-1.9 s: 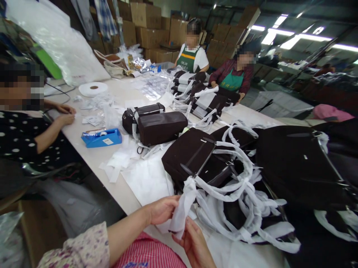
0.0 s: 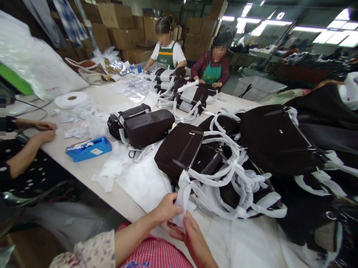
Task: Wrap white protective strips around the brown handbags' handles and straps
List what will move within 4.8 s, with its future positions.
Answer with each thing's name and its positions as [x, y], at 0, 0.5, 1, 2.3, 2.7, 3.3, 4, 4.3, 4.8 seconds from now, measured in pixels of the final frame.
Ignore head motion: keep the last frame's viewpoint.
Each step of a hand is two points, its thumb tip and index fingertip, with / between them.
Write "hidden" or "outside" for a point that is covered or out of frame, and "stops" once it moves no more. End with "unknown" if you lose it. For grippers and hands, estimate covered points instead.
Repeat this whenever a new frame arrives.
white protective wrap sheet: [181, 201] [182, 201] [183, 202] [173, 196] [175, 196] [178, 200] [175, 202] [171, 201] [167, 214]
left hand: [179, 212]/[183, 206] [183, 213]/[185, 207] [185, 212]/[187, 210] [171, 206]/[173, 202] [172, 204]/[174, 203] [176, 206]/[171, 212] [169, 209]/[170, 214] [165, 209]/[169, 211] [160, 214]/[159, 206]
right hand: [185, 214]/[176, 210] [179, 215]/[180, 218] [178, 212]/[176, 205] unknown

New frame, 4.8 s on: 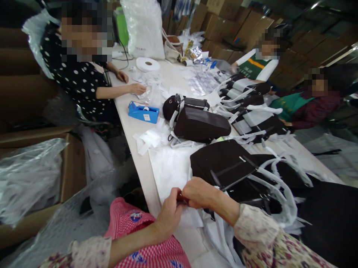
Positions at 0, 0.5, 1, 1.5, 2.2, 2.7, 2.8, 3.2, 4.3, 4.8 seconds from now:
dark brown handbag with gold charm: [223, 167] [223, 167] [223, 167] [223, 167] [223, 167] [223, 167] [223, 167] [219, 164] [249, 193] [263, 187]
white protective wrap sheet: [189, 211] [190, 208] [193, 204] [200, 206] [206, 209] [208, 206] [200, 201] [211, 195] hidden hidden
left hand: [181, 206]/[184, 198] [182, 205]/[180, 198] [183, 210]/[188, 203] [191, 212]/[192, 208] [204, 219]/[198, 215] [197, 220]/[194, 218] [190, 208]/[189, 206] [190, 181]/[196, 167] [274, 68]/[274, 81] [235, 138]/[251, 133]
right hand: [187, 199]/[188, 199] [187, 201]/[183, 195] [184, 198]/[176, 196] [223, 208]/[222, 217] [208, 224]/[203, 228] [201, 215]/[193, 222] [197, 217]/[186, 218] [246, 239]/[250, 218] unknown

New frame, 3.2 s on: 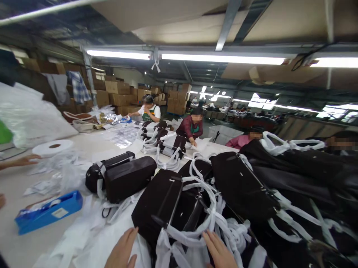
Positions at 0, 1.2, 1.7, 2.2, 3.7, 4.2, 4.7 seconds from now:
dark brown handbag with gold charm: [158, 205] [124, 244] [150, 219] [142, 204] [162, 209] [162, 204] [166, 202]
left hand: [134, 258]/[138, 230] [118, 147]/[128, 149] [102, 207]/[123, 189] [102, 227]/[110, 228] [132, 195]/[133, 200] [134, 202]/[133, 205] [141, 214]/[145, 227]
right hand: [209, 262]/[199, 236] [151, 146]/[161, 153] [133, 125]/[143, 128] [154, 150]/[162, 155] [173, 172]/[184, 158] [142, 230]/[141, 244] [137, 250]/[131, 256]

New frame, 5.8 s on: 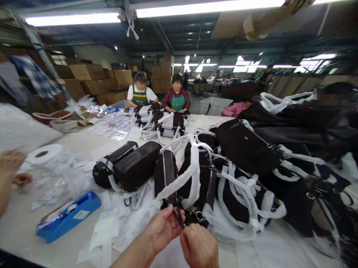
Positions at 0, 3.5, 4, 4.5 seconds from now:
dark brown handbag with gold charm: [185, 182] hidden hidden [190, 175]
dark brown handbag with wrapped handles: [235, 197] [241, 187] [228, 187] [229, 186]
right hand: [185, 231]/[181, 235] [233, 195]/[231, 187] [230, 209]/[225, 201] [235, 206]/[235, 206]

